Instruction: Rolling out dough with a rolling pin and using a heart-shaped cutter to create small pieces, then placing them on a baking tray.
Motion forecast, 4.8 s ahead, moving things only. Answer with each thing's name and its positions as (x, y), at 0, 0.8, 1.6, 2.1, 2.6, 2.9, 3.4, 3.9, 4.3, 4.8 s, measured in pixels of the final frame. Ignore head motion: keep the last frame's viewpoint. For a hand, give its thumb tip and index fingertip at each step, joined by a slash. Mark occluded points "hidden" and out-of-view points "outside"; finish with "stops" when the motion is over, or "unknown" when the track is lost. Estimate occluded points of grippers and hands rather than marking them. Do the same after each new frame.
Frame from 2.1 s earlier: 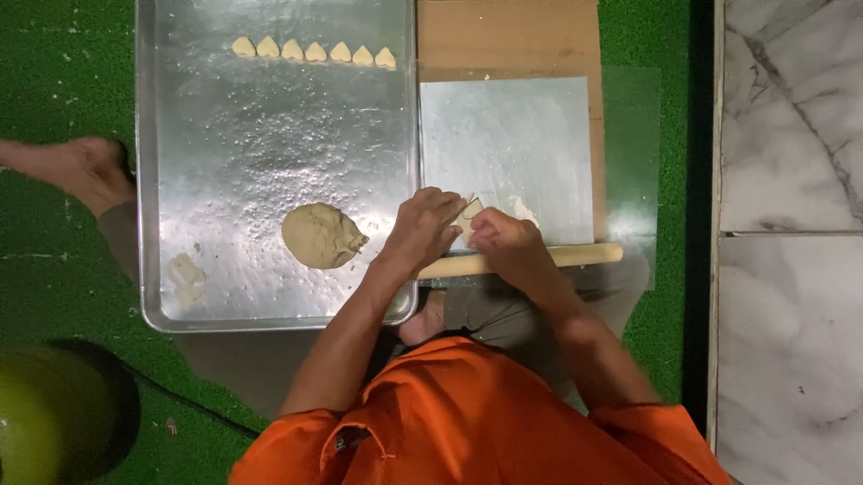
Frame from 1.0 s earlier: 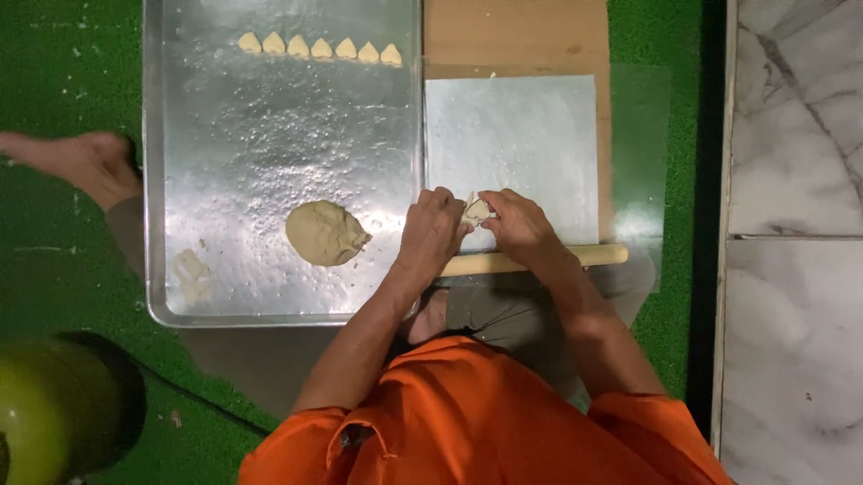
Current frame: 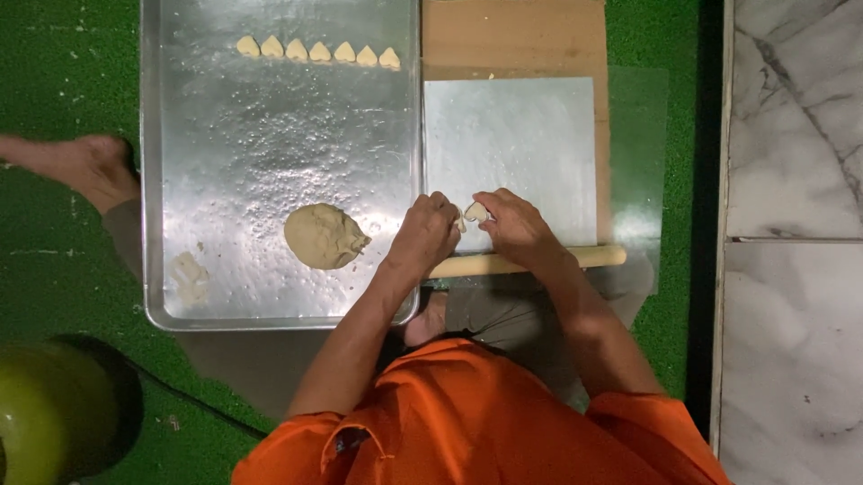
left hand: (455, 228)/(456, 218) (452, 232)/(454, 223) (449, 228)/(459, 214) (449, 232)/(458, 215) (448, 233)/(456, 217) (447, 233)/(456, 218) (448, 231)/(455, 217) (449, 230)/(456, 217) (447, 231)/(453, 221) (410, 222)/(419, 213)

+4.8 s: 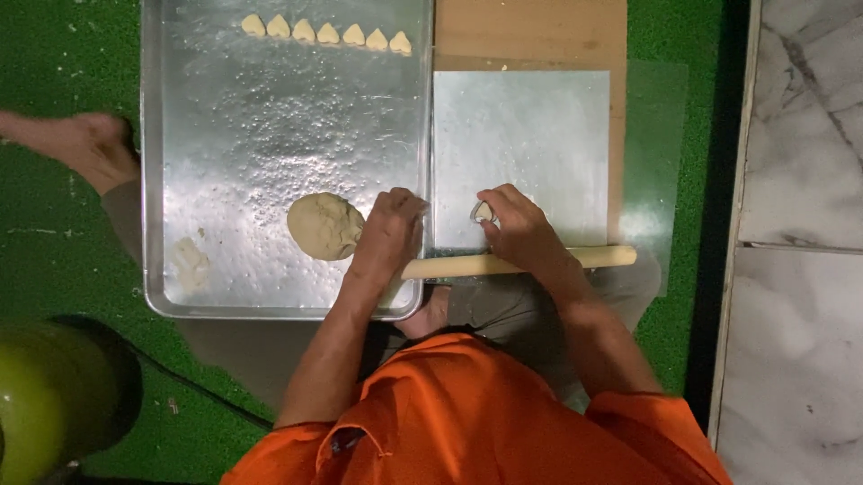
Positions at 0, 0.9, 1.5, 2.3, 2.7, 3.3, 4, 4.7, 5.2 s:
wooden rolling pin: (519, 263) (519, 263) (519, 263) (519, 263) (522, 262) (526, 224) (526, 201) (526, 191) (523, 232)
metal heart-shaped cutter: (483, 212) (480, 211) (505, 189) (568, 163) stops
left hand: (417, 216)/(426, 207) (416, 221)/(429, 196) (440, 215)/(449, 198) (478, 209)/(479, 200) (467, 249)/(468, 233) (461, 234)/(456, 209) (460, 192)/(454, 177) (462, 178)/(453, 160) (460, 242)/(458, 215)
right hand: (477, 217)/(477, 199) (472, 218)/(470, 198) (499, 201)/(498, 177) (506, 205)/(508, 185) (526, 262)/(529, 237) (564, 237)/(586, 214) (575, 205)/(590, 180) (577, 199)/(587, 171) (574, 237)/(586, 218)

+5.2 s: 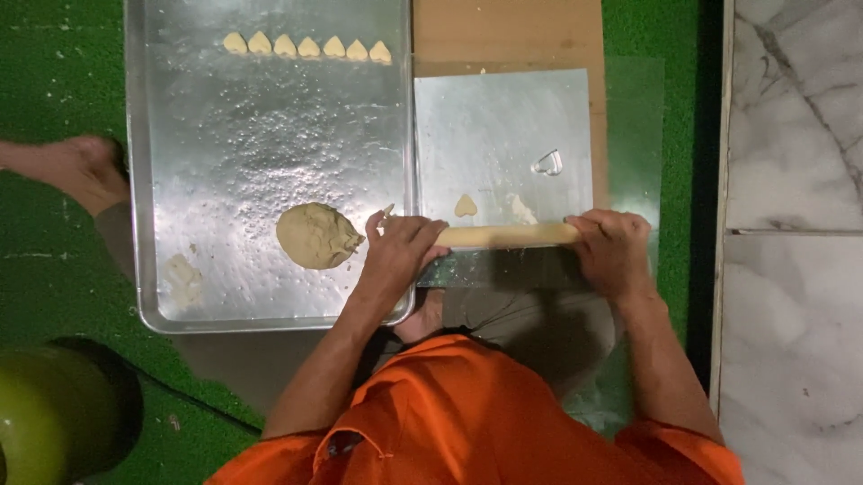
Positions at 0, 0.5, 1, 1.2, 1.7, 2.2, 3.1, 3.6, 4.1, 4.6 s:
wooden rolling pin: (510, 236) (512, 258) stops
heart-shaped dough piece: (465, 206) (465, 206) (465, 206) (465, 206) (465, 206) (469, 206) (465, 209) (462, 203) (465, 230) (458, 228)
left hand: (448, 248)/(444, 222) (462, 228)/(454, 196) (463, 224)/(461, 194) (466, 224)/(465, 192) (466, 223)/(463, 188) (466, 227)/(465, 196) (464, 227)/(469, 203) (458, 203)/(459, 193) (460, 231)/(461, 214) (454, 242)/(456, 218)
right hand: (563, 238)/(575, 219) (556, 271)/(565, 247) (553, 269)/(569, 246) (546, 271)/(564, 243) (525, 245)/(529, 220) (499, 217)/(480, 199) (483, 212)/(480, 201) (477, 235)/(492, 223) (472, 236)/(469, 212) (460, 239)/(464, 209)

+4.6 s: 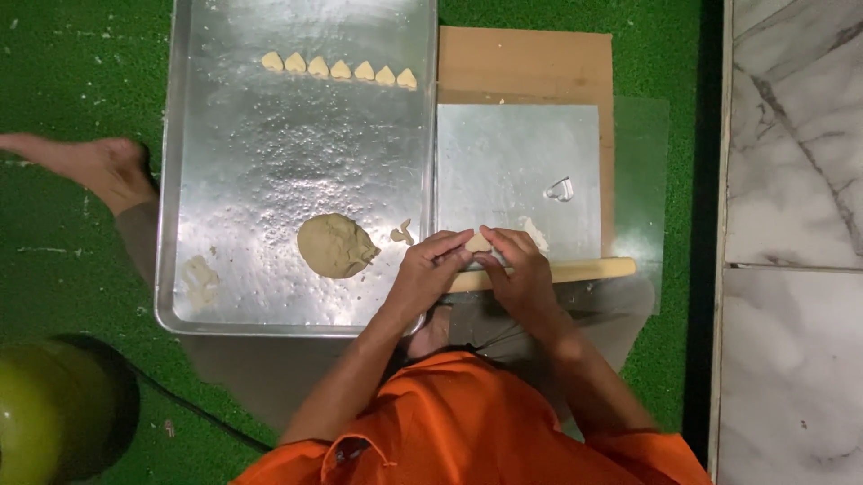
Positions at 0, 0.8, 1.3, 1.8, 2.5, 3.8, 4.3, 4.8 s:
wooden rolling pin: (523, 275) (525, 270) (526, 263) (533, 269) (527, 263) (537, 290) (530, 294) (527, 291)
heart-shaped dough piece: (477, 241) (308, 140) (267, 78) (266, 62) (267, 53) stops
left hand: (469, 257)/(472, 235) (299, 157)/(313, 142) (268, 93)/(254, 70) (266, 71)/(261, 59) (268, 67)/(258, 50) (445, 299)/(451, 280) (420, 264)/(426, 246) (420, 237)/(424, 237)
right hand: (476, 254)/(480, 227) (526, 273)/(524, 256) (518, 270)/(520, 251) (542, 273)/(547, 262) (542, 270)/(545, 255) (539, 297)/(542, 290) (549, 289)/(557, 266) (594, 267)/(592, 262)

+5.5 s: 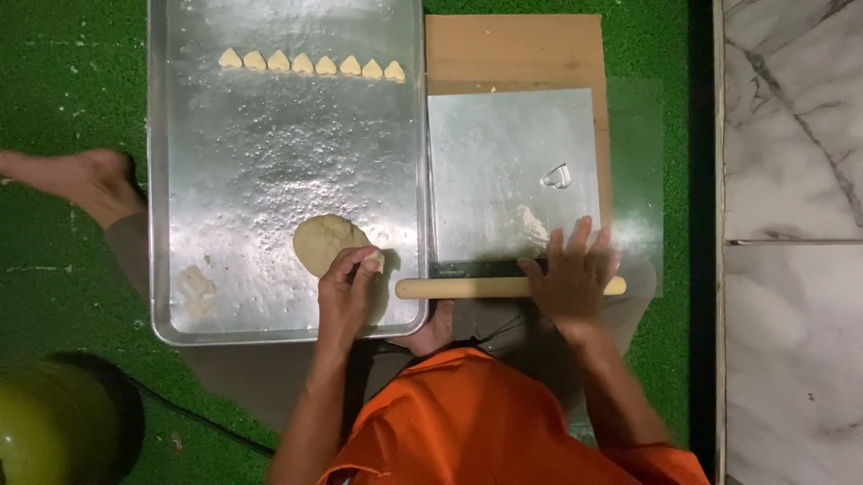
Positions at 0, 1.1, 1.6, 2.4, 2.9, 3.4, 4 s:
small dough scrap: (372, 263) (381, 261) (379, 260) (409, 267) (455, 234) (377, 222) (365, 241)
left hand: (374, 259)/(375, 250) (381, 262)/(384, 246) (378, 267)/(375, 245) (403, 268)/(407, 254) (376, 279)/(384, 269) (352, 265)/(342, 224) (353, 251)/(349, 230)
right hand: (524, 264)/(555, 231) (473, 238)/(498, 197) (511, 254)/(498, 224) (468, 238)/(464, 227) (453, 234)/(446, 233) (367, 228)/(359, 220) (353, 249)/(357, 243)

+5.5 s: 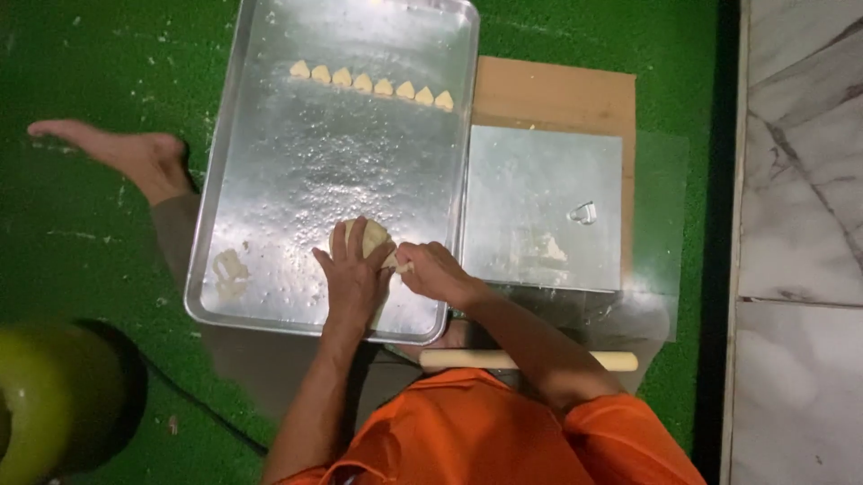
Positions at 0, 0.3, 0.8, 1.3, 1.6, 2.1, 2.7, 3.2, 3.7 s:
small dough scrap: (399, 263) (412, 313) (446, 293) (422, 291) (422, 291) (460, 282) (460, 281) (483, 271) (488, 278)
left hand: (389, 271)/(391, 248) (389, 273)/(391, 251) (451, 314)/(447, 277) (402, 283)/(424, 297) (409, 291)/(408, 285) (463, 292)/(447, 265) (448, 292)/(451, 272) (470, 281)/(474, 268) (477, 285)/(477, 270)
right hand: (404, 269)/(408, 269) (411, 324)/(405, 307) (443, 292)/(453, 280) (424, 300)/(420, 278) (434, 292)/(428, 284) (468, 284)/(474, 269) (467, 292)/(464, 278) (484, 288)/(484, 259) (487, 294)/(488, 263)

